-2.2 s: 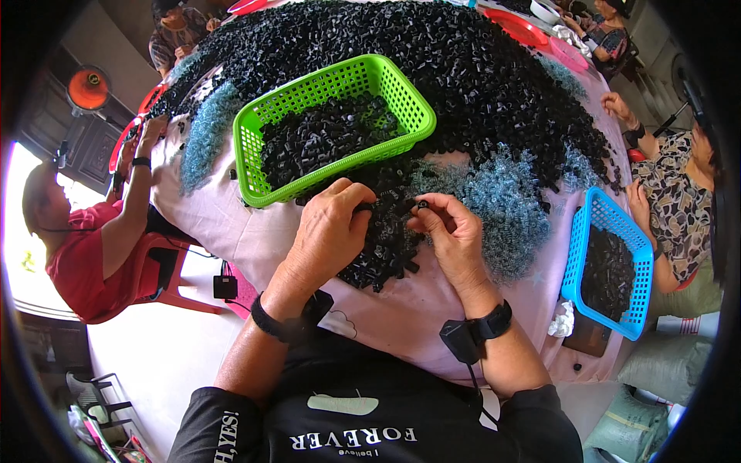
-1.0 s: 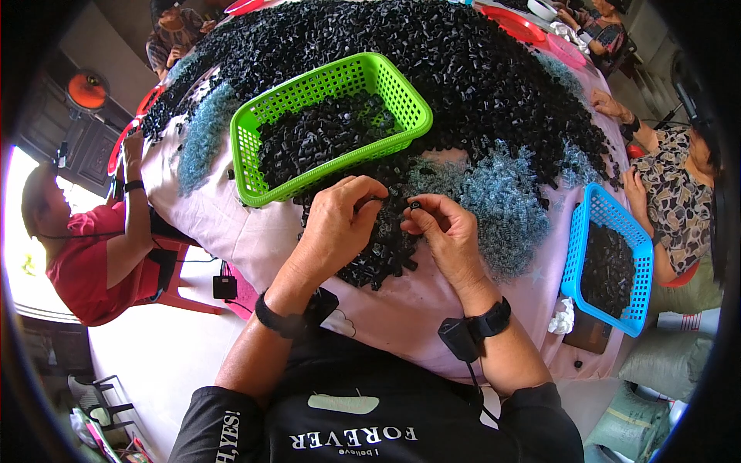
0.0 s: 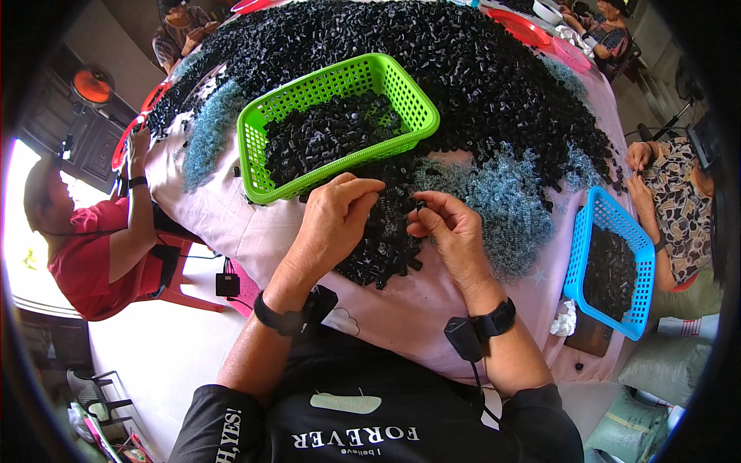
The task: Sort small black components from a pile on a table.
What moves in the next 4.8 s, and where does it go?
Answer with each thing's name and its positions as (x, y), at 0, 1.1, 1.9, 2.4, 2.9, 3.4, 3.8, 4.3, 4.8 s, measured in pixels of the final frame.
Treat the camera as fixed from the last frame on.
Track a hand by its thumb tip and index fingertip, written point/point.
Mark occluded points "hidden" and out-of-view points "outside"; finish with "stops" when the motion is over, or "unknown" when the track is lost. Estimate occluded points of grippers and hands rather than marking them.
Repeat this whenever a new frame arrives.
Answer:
small black plastic cap: (419, 205) (417, 207) (410, 210) hidden hidden hidden hidden (426, 215) (429, 216)
left hand: (371, 201)/(377, 183) (372, 200)/(378, 178) (396, 206)/(409, 183) (398, 212)/(412, 180) (408, 222)/(424, 179) (419, 227)/(421, 194) (419, 226)/(418, 198) (427, 227)/(422, 207) (432, 229)/(421, 215)
right hand: (418, 210)/(414, 195) (415, 214)/(412, 201) (409, 220)/(407, 212) (409, 218)/(403, 212) (418, 212)/(408, 214) (425, 209)/(415, 208) (423, 210)/(411, 214) (430, 207)/(419, 218) (433, 209)/(422, 223)

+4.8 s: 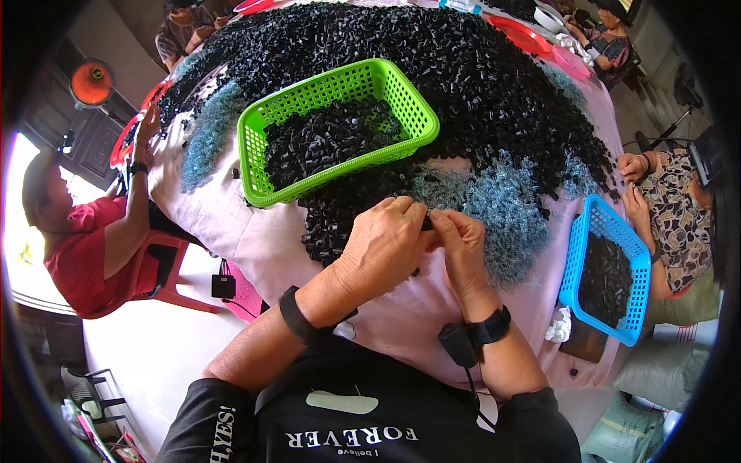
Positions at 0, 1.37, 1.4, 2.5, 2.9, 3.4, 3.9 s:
small black plastic cap: hidden hidden hidden (413, 213) (473, 190) (493, 193) (481, 192)
left hand: (430, 235)/(419, 221) (396, 235)/(399, 225) (395, 235)/(397, 226) (405, 216)/(410, 204) (422, 267)/(430, 256) (422, 267)/(443, 250) (404, 250)/(421, 226)
right hand: (431, 215)/(420, 229) (516, 206)/(477, 187) (516, 206)/(477, 186) (416, 219)/(415, 210) (472, 194)/(470, 184) (492, 193)/(490, 185) (480, 194)/(479, 182)

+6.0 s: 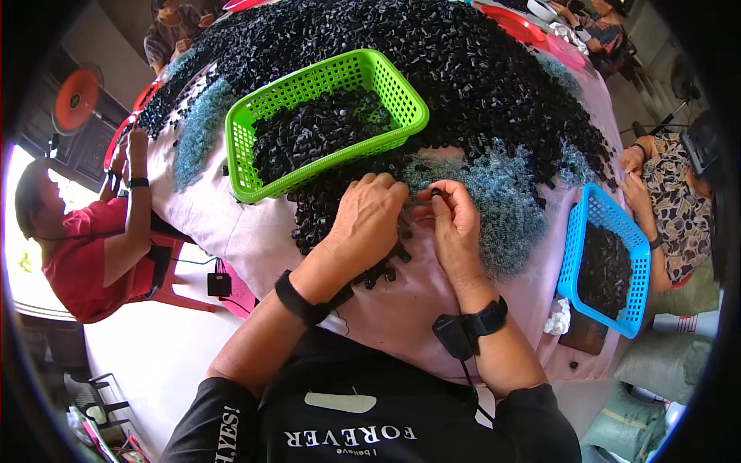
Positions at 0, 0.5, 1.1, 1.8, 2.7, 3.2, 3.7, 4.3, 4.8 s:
small black plastic cap: (437, 193) (419, 200) (415, 207) (425, 200) stops
left hand: (391, 207)/(397, 203) (393, 199)/(397, 190) (396, 195)/(382, 206) (397, 206)/(395, 202) (402, 199)/(400, 199) (397, 199)/(387, 206) (400, 201)/(391, 207) (389, 199)/(385, 197) (396, 207)/(394, 203)
right hand: (435, 196)/(430, 187) (409, 204)/(407, 196) (403, 210)/(407, 200) (412, 203)/(416, 194) (411, 203)/(415, 193) (412, 203)/(414, 193) stops

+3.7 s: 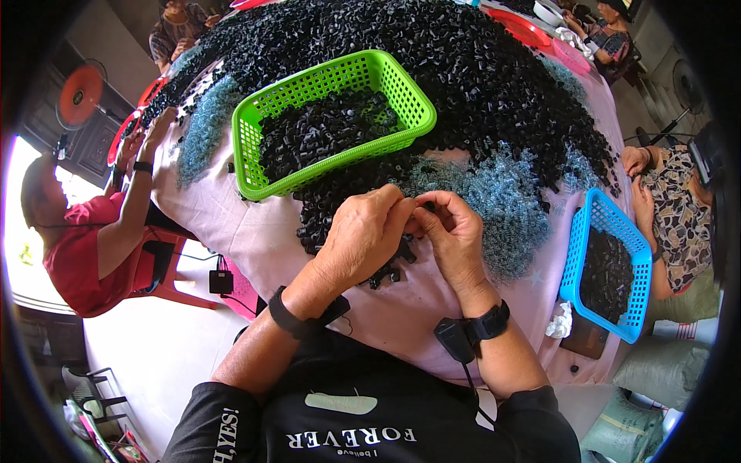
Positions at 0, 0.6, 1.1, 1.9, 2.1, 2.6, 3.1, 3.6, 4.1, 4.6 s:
small black plastic cap: (428, 207) (425, 207) (427, 208) (416, 210) (415, 210) (414, 214) (435, 199) (454, 184) (452, 189) (432, 199)
left hand: (406, 205)/(397, 211) (395, 204)/(391, 201) (402, 211)/(400, 207) (402, 208)/(402, 203) (405, 208)/(404, 205) (401, 207)/(397, 205) (408, 207)/(401, 204) (408, 255)/(414, 248) (417, 288)/(423, 280) (415, 289)/(419, 284)
right hand: (414, 209)/(415, 200) (413, 211)/(417, 202) (414, 211)/(418, 203) (406, 219)/(405, 207) (407, 217)/(407, 208) (404, 220)/(407, 209) (407, 218)/(408, 209) (451, 187)/(447, 183) (451, 191)/(444, 190) (431, 202)/(424, 200)

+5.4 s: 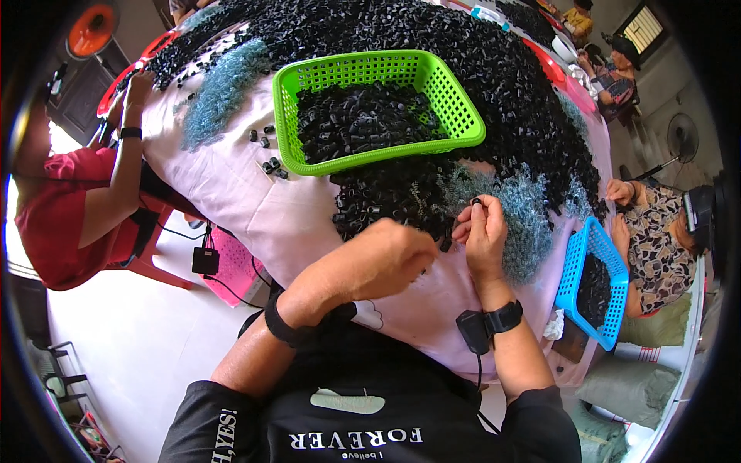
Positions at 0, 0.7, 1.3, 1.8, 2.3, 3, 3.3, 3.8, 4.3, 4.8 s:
small black plastic cap: (477, 203) (488, 188) (484, 201) (484, 198) (480, 199) (469, 206) (459, 208) (461, 202) (445, 218) (438, 221)
left hand: (425, 261)/(431, 258) (413, 230)/(418, 221) (434, 248)/(444, 240) (423, 236)/(428, 231) (437, 217)/(441, 208) (429, 253)/(435, 243) (409, 247)/(411, 239) (401, 261)/(406, 257) (408, 283)/(408, 279) (407, 270)/(416, 265)
right hand: (477, 203)/(470, 202) (491, 189)/(480, 187) (486, 203)/(478, 198) (483, 202)/(477, 197) (476, 201)/(474, 197) (472, 205)/(463, 202) (460, 211)/(455, 208) (465, 201)/(457, 202) (443, 223)/(439, 217) (437, 228)/(433, 220)

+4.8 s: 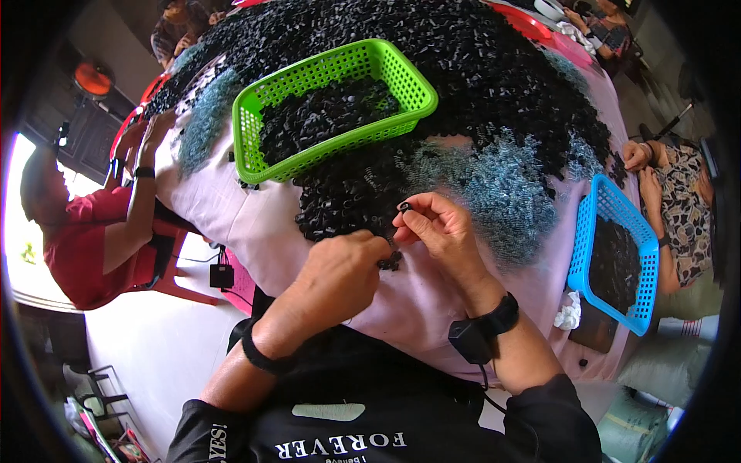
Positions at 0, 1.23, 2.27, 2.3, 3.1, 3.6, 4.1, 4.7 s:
left hand: (373, 264)/(383, 257) (392, 208)/(398, 200) (396, 233)/(403, 196) (397, 234)/(404, 196) (401, 216)/(404, 192) (396, 201)/(400, 192) (403, 206)/(406, 194) (410, 229)/(412, 199)
right hand: (402, 216)/(400, 207) (402, 216)/(391, 218) (405, 218)/(389, 221) (406, 217)/(389, 221) (414, 209)/(400, 215) (413, 207)/(399, 208) (410, 208)/(395, 214) (408, 209)/(396, 221)

